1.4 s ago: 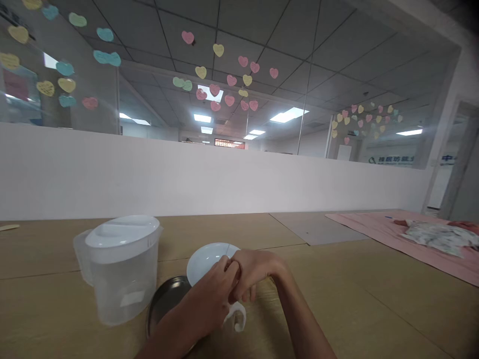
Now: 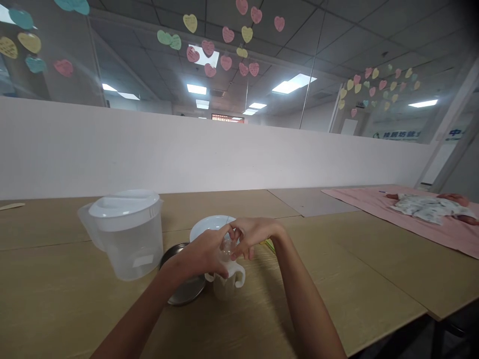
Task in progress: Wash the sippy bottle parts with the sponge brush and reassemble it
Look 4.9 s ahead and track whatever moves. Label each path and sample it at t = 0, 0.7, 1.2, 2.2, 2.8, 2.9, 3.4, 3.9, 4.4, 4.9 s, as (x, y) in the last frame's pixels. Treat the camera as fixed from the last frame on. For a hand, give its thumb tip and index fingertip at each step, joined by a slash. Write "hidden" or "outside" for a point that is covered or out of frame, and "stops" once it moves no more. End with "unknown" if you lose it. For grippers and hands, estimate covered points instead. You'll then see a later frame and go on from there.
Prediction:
clear bottle cap: (228, 246) (229, 246) (230, 247) (228, 247) (229, 225) (224, 233) (210, 234) stops
white collar with nipple and straw: (227, 261) (230, 263) (229, 261) (229, 260) (230, 257) stops
clear sippy bottle with white handles: (225, 282) (228, 284) (229, 282) (228, 279) (226, 273) (226, 272) (223, 268) (224, 274) (223, 276) (221, 278)
left hand: (231, 275)/(235, 241) (232, 288)/(236, 238) (231, 282)/(235, 241) (230, 285)/(230, 253) (231, 280)/(228, 261) (230, 279)/(230, 259) (232, 267)/(232, 258) (227, 268)/(233, 258) (226, 274)/(234, 240) (224, 273)/(234, 239)
right hand: (234, 266)/(228, 249) (234, 272)/(221, 252) (239, 269)/(220, 242) (225, 264)/(216, 246) (239, 236)/(229, 220) (234, 246)/(224, 230) (230, 224)/(230, 226) (223, 257)/(232, 240) (245, 246)/(250, 230) (227, 260)/(230, 248)

